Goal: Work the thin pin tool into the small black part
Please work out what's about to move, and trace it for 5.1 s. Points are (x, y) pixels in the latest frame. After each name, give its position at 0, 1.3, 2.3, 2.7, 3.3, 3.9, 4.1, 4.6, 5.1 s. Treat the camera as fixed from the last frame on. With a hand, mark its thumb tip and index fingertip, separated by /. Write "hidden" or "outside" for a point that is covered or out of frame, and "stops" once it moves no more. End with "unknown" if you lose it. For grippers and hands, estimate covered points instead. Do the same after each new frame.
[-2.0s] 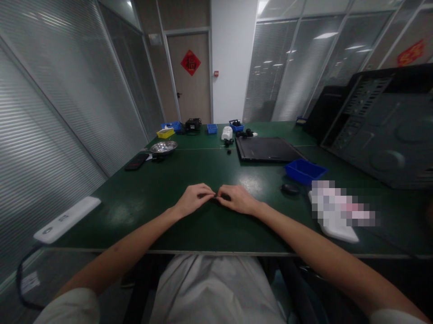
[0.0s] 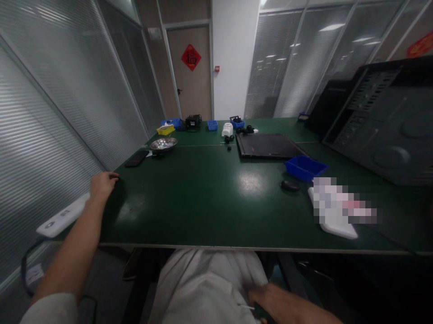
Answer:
thin pin tool with dark handle: (257, 310) (229, 195) (227, 191) (228, 193) (228, 193) stops
small black part: (118, 178) (117, 180) (184, 177) (216, 194) stops
left hand: (118, 179)/(118, 176) (118, 179)/(119, 181) (181, 178)/(184, 173) (213, 194)/(217, 187) (213, 195)/(217, 193) (213, 195)/(218, 194) (214, 195)/(219, 193) (211, 193)/(214, 195) (209, 191)/(214, 191)
right hand: outside/(248, 310) (227, 201)/(232, 200) (223, 194)/(227, 192) (225, 194)/(225, 192) (226, 195)/(224, 195) (223, 196)/(222, 195) stops

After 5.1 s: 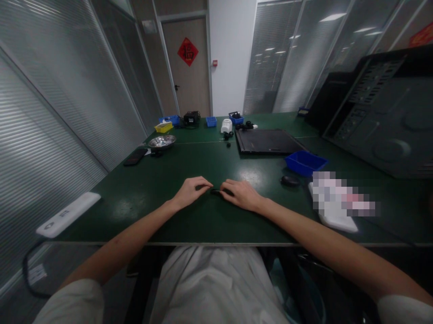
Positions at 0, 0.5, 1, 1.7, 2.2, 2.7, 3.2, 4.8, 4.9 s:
small black part: (214, 191) (214, 191) (212, 190) (124, 176) (120, 177) (118, 178) (121, 178) (127, 177) (127, 177)
left hand: (209, 188)/(214, 188) (212, 192)/(218, 188) (212, 193)/(215, 190) (125, 176)/(123, 174) (119, 176)/(118, 175) stops

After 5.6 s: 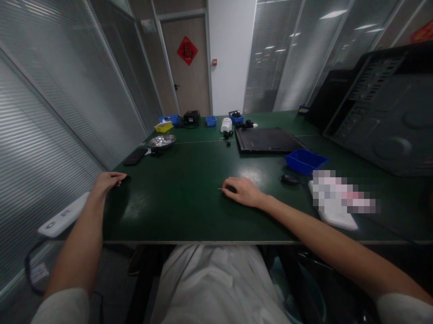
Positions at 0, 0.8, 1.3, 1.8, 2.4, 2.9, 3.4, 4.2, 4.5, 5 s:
small black part: (127, 178) (213, 189) (213, 189) (215, 190) (217, 189) (218, 190) (218, 189) (216, 189) (216, 190) (188, 175)
left hand: (130, 174)/(128, 177) (211, 181)/(214, 180) (210, 189)/(218, 180) (215, 192)/(217, 188) (215, 190)/(218, 188) (216, 191)/(219, 189) (216, 190)/(219, 189) (212, 189)/(218, 186) (215, 192)/(219, 189) (184, 177)/(188, 174)

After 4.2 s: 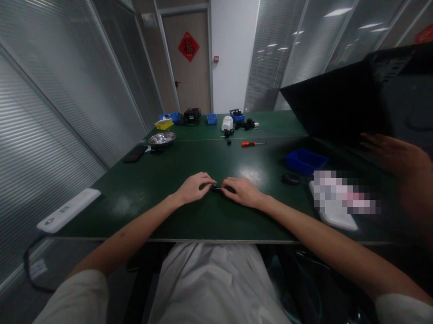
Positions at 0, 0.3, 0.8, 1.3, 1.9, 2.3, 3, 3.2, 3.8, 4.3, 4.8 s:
small black part: (216, 188) (217, 189) (188, 173) (116, 173) (113, 173) (113, 173) (112, 172) (112, 174) (114, 175) (115, 175) (189, 176)
left hand: (213, 187)/(218, 185) (215, 190)/(219, 187) (184, 175)/(188, 172) (118, 174)/(117, 172) (113, 172)/(113, 170) (113, 172)/(111, 171) (113, 173)/(111, 171) (114, 172)/(111, 173) (114, 173)/(113, 174) (115, 174)/(114, 175) (187, 178)/(188, 174)

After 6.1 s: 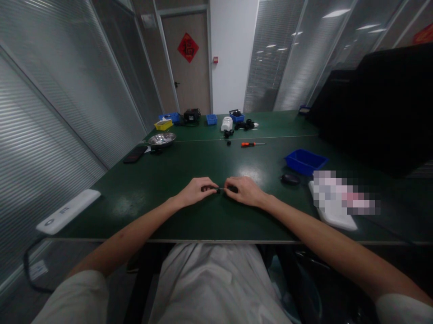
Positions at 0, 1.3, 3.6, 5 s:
thin pin tool with dark handle: (229, 188) (226, 190) (211, 272) (222, 192)
small black part: (218, 191) (218, 189) (143, 169) (128, 172)
left hand: (216, 191)/(220, 189) (216, 191)/(223, 190) (143, 170)/(144, 168) (128, 175)/(128, 171)
right hand: (227, 191)/(227, 191) (223, 191)/(223, 190) (200, 295)/(192, 277) (218, 195)/(212, 187)

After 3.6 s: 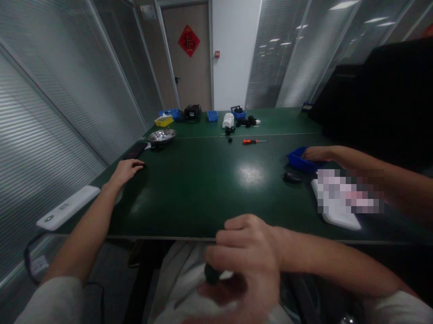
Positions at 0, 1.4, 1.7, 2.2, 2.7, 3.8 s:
thin pin tool with dark handle: (212, 272) (224, 189) (224, 189) (224, 189) (228, 189) (230, 185)
small black part: (143, 166) (128, 168) (125, 169) (124, 168) (124, 169) (217, 185)
left hand: (143, 166)/(145, 165) (128, 171)/(128, 167) (125, 171)/(125, 169) (123, 171)/(124, 167) (124, 170)/(123, 169) (216, 187)/(218, 184)
right hand: (202, 295)/(193, 277) (219, 193)/(214, 184) (219, 192)/(214, 185) (219, 192)/(214, 186) (223, 192)/(219, 189) (227, 187)/(228, 186)

